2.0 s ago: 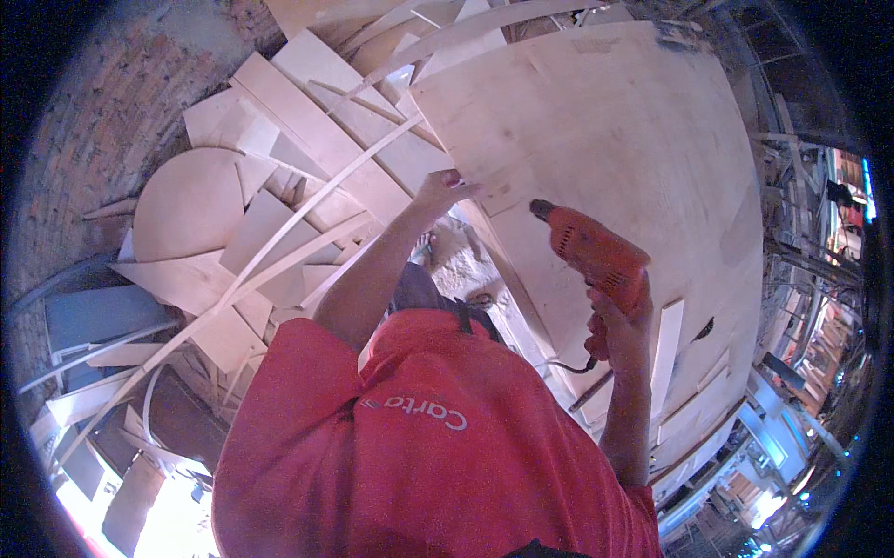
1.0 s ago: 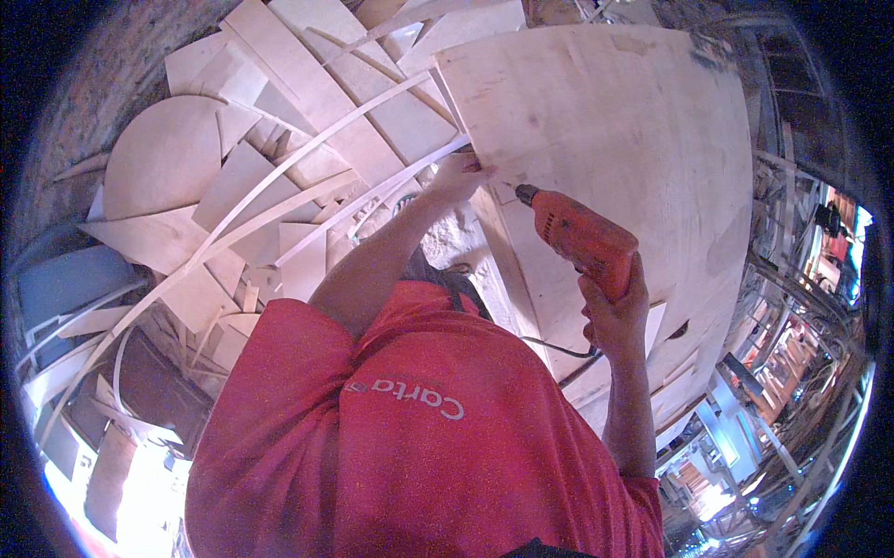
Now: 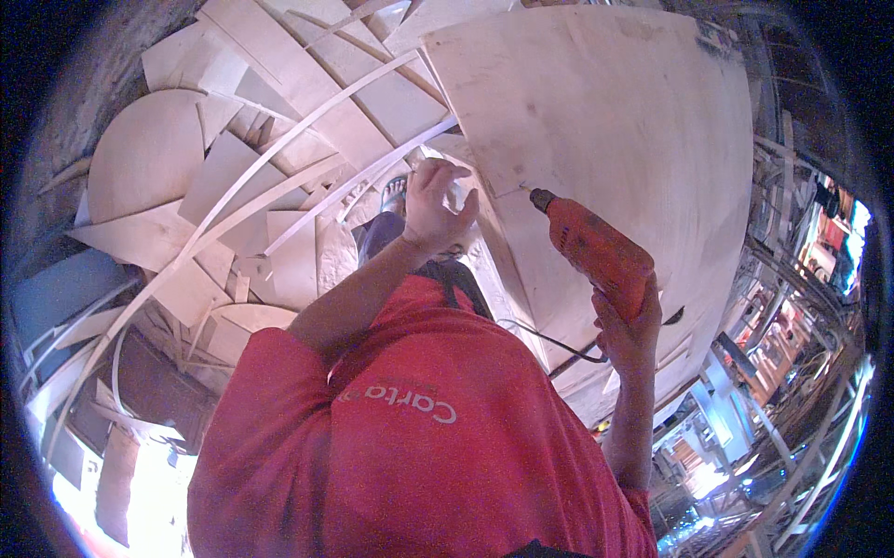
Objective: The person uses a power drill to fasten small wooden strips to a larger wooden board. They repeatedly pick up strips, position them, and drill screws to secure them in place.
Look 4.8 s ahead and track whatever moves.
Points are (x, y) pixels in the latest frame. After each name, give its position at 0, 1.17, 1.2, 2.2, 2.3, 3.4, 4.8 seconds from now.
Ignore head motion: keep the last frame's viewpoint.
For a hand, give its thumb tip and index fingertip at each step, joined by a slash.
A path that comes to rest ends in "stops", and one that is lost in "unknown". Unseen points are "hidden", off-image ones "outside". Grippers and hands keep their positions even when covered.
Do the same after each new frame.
orange corded power drill: (599, 252) (611, 309) (610, 307) (578, 258) (579, 256) (576, 246) (579, 244)
left hand: (471, 191)/(467, 169) (531, 203)/(541, 212) (530, 200)/(540, 209) (501, 179)/(513, 180) stops
right hand: (596, 297)/(618, 274) (601, 353)/(627, 330) (600, 351)/(626, 327) (575, 303)/(605, 276) (579, 301)/(605, 276) (580, 289)/(612, 252) (583, 287)/(611, 253)

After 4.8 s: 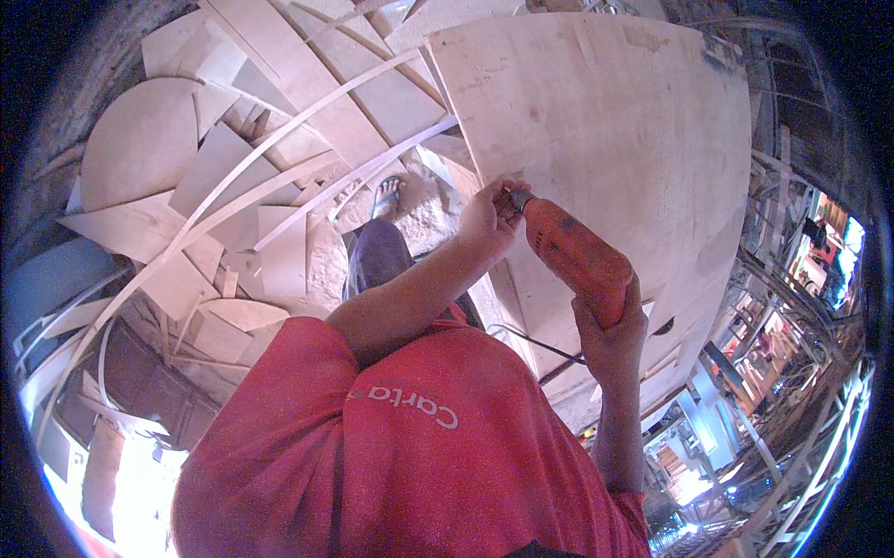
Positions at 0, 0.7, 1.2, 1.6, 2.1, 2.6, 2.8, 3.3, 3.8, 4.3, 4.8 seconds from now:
orange corded power drill: (577, 255) (579, 253) (581, 252) (584, 251) (593, 251) (589, 246) (602, 252) (605, 294) (593, 301) (583, 282) (579, 269)
left hand: (501, 180)/(508, 186) (501, 180)/(508, 184) (498, 180)/(506, 182) (498, 186)/(509, 196) (611, 282)/(592, 232) (602, 284)/(574, 225) (613, 294)/(593, 233) (502, 185)/(514, 213) (519, 194)/(530, 204) (503, 189)/(522, 194) (506, 186)/(519, 186)
right hand: (579, 300)/(609, 266) (581, 299)/(612, 262) (582, 301)/(613, 263) (587, 299)/(613, 262) (587, 296)/(613, 259) (586, 290)/(613, 251) (599, 302)/(625, 265) (594, 342)/(619, 320) (583, 347)/(613, 326) (579, 330)/(614, 297) (577, 318)/(612, 278)

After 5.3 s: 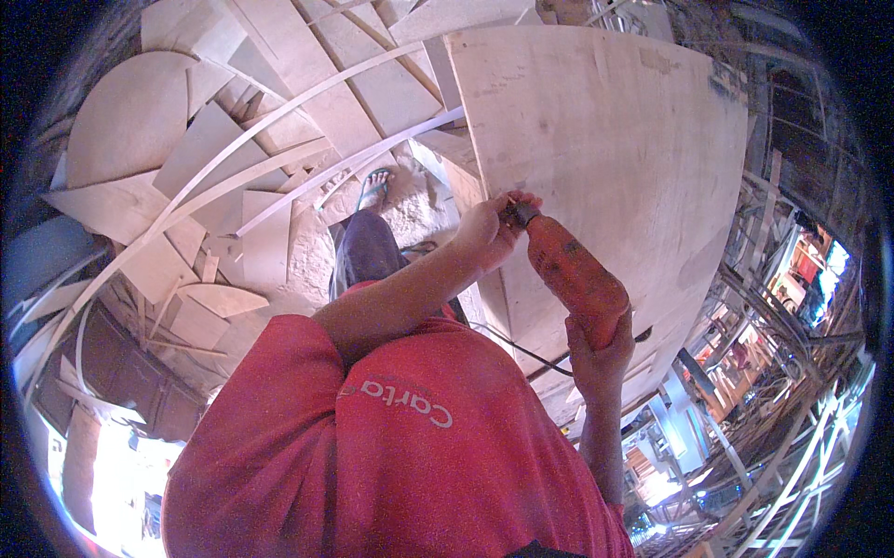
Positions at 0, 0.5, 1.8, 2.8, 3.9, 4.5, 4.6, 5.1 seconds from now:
left hand: (506, 193)/(522, 193) (502, 190)/(518, 192) (594, 296)/(577, 243) (596, 294)/(579, 242) (597, 298)/(578, 245) (590, 303)/(575, 248) (589, 303)/(574, 248) (599, 308)/(576, 251)

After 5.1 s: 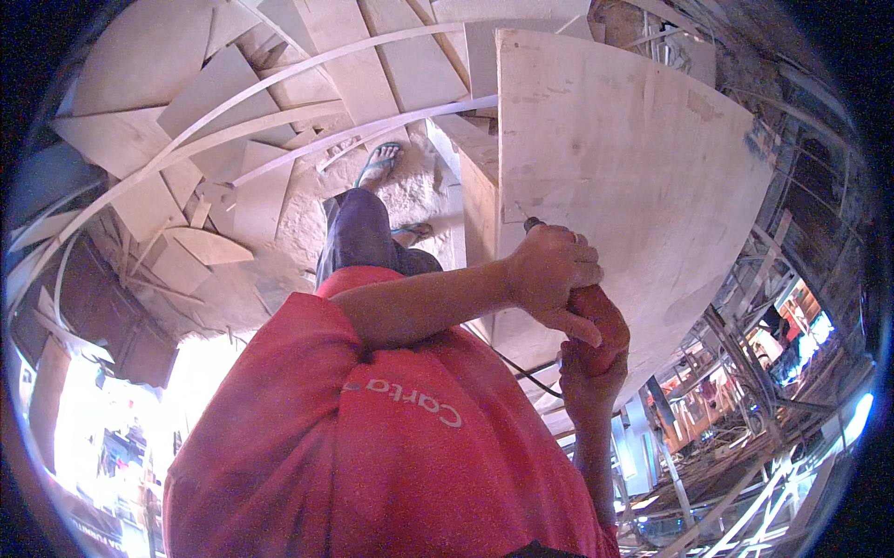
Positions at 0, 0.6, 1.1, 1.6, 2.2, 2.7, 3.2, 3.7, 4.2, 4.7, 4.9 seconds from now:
orange corded power drill: (588, 300) (576, 311) (562, 373) (551, 438) (527, 433) (520, 412) stops
curved pale plywood strip: (568, 369) (568, 369) (568, 369) (568, 369) (568, 369) (568, 369) (568, 369) (568, 369) (568, 369) (558, 389) (551, 394)
left hand: (587, 344)/(577, 282) (565, 352)/(567, 290) (512, 374)/(531, 323) (544, 354)/(544, 350) (522, 355)/(521, 353) (526, 352)/(525, 352) (525, 371)/(526, 373) (512, 397)/(516, 389) (514, 365)/(518, 358) (576, 321)/(581, 314) (601, 321)/(605, 315)
right hand: (568, 341)/(601, 313) (542, 343)/(568, 312) (497, 368)/(527, 337) (494, 407)/(519, 397) (497, 416)/(500, 404) (498, 400)/(498, 393) (513, 403)/(512, 404) (510, 396)/(511, 389) (548, 369)/(567, 369) (543, 377)/(560, 374) (508, 354)/(534, 344)

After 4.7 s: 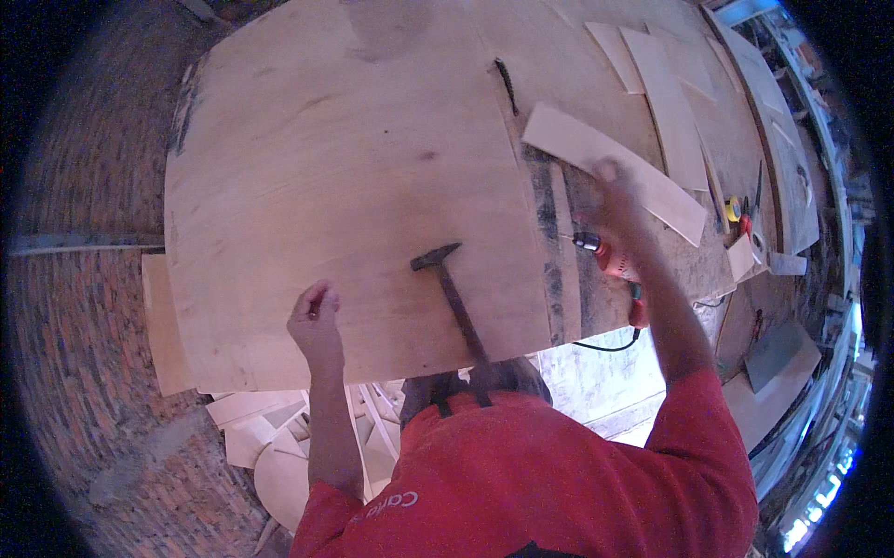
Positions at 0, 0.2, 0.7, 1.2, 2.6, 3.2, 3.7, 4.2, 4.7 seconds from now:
hammer with dark handle: (454, 300) (454, 297) (597, 219) (526, 106) (590, 157) (546, 131) (532, 126) (528, 127) (610, 190)
curved pale plywood strip: (619, 166) (640, 168) stops
left hand: (334, 287)/(330, 280) (343, 234)/(339, 227) (470, 128)/(473, 122) (460, 134)/(461, 129) (492, 130)/(484, 113) (492, 130)/(484, 114) (495, 129)/(488, 109) stops
right hand: (553, 228)/(564, 184) (455, 326)/(456, 277) (597, 255)/(595, 240) (541, 148)/(531, 113) (596, 191)/(594, 168) (559, 164)/(553, 134) (549, 158)/(538, 125) (549, 158)/(540, 127) (665, 250)/(669, 242)

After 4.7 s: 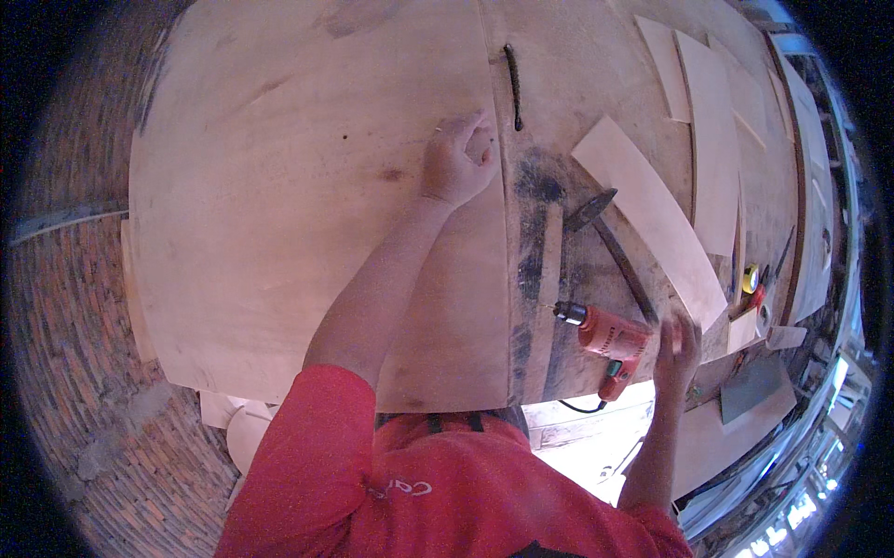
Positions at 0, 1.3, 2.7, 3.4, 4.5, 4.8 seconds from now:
orange corded power drill: (612, 336) (592, 122) (575, 114) (546, 104) (535, 91) (537, 84)
left hand: (487, 145)/(485, 115) (471, 131)/(475, 103) (499, 134)/(499, 127) (501, 136)/(503, 133) (471, 130)/(471, 93) (464, 106)/(471, 87)
right hand: (659, 322)/(667, 311) (627, 165)/(639, 121) (617, 140)/(620, 102) (605, 133)/(578, 67) (593, 116)/(562, 49) (588, 110)/(557, 51)

